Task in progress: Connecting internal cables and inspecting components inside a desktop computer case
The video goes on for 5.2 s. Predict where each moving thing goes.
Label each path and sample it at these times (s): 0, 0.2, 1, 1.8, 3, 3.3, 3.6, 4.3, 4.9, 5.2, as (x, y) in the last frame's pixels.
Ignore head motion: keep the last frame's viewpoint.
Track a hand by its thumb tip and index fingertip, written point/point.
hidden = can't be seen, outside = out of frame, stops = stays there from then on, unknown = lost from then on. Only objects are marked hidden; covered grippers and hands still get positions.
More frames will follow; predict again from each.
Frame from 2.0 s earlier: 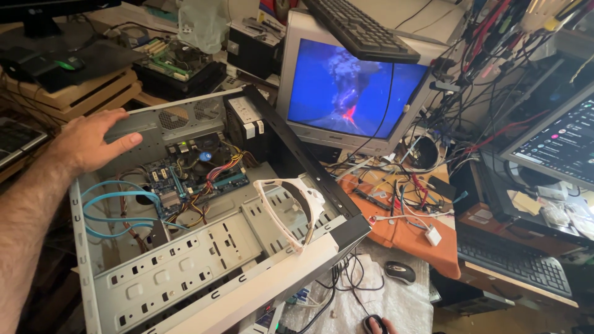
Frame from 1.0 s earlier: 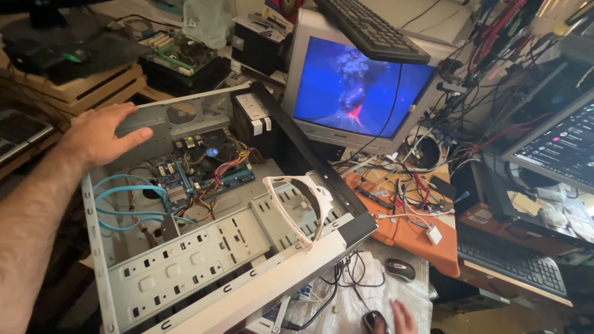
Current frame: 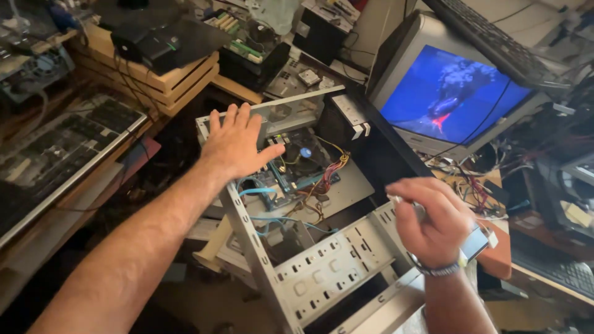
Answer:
white-framed glasses: (418, 212) (438, 221) (431, 225) stops
left hand: (285, 146)/(259, 116) (283, 145)/(257, 118) (283, 140)/(257, 116) (342, 136)/(334, 123) (325, 149)/(318, 146) stops
right hand: (402, 199)/(395, 188) (358, 178)/(359, 164) (329, 197)/(330, 173) (329, 181)/(333, 173) (324, 194)/(329, 189) (326, 192)/(330, 187) stops

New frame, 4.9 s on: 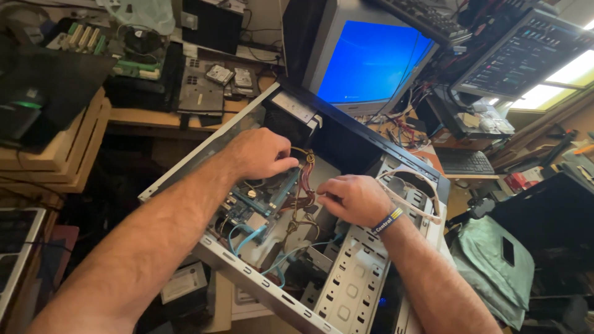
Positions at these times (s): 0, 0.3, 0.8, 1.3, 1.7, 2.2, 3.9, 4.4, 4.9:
white-framed glasses: (413, 192) (413, 192) (413, 192) (413, 192) (413, 192) (409, 177) (467, 227) (425, 217) (428, 223)
right hand: (320, 203)/(320, 195) (319, 203)/(319, 194) (322, 200)/(321, 190) (321, 201)/(321, 192) (322, 197)/(321, 188) (400, 190)/(405, 158) (470, 233)/(476, 223) (428, 220)/(432, 212) (455, 210)/(456, 206)

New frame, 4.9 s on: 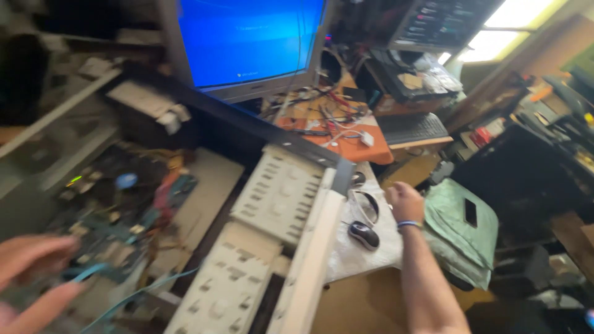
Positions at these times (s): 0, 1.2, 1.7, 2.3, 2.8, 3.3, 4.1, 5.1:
left hand: (78, 290)/(76, 243) (47, 319)/(70, 274) (61, 322)/(76, 273) (37, 326)/(64, 278) (61, 300)/(74, 282) outside (12, 256)/(29, 233) (22, 214)/(30, 182)
right hand: (391, 189)/(393, 184) (186, 192)/(205, 136) (193, 179)/(230, 131) (195, 181)/(230, 134) (193, 180)/(228, 136) (193, 183)/(224, 137) (189, 180)/(226, 136) (187, 179)/(226, 136)

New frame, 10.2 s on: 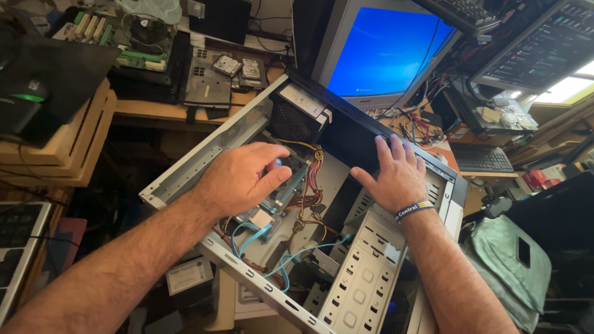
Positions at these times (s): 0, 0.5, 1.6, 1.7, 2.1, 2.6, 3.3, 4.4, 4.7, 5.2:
left hand: (287, 169)/(289, 154) (288, 171)/(290, 155) (288, 170)/(289, 156) (288, 170)/(290, 155) (288, 170)/(289, 155) (288, 170)/(289, 155) (239, 145)/(239, 99) (255, 154)/(259, 116) (262, 160)/(266, 123) (263, 161)/(268, 125)

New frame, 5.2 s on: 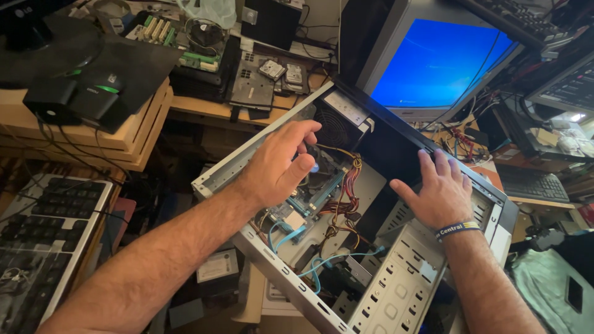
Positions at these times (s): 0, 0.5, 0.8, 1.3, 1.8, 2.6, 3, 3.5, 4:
left hand: (312, 162)/(316, 129) (339, 184)/(336, 149) (333, 202)/(339, 164) (322, 196)/(319, 166) (310, 172)/(323, 166) (312, 169)/(318, 166) (310, 168)/(318, 168) (314, 162)/(337, 151) (277, 151)/(304, 138)

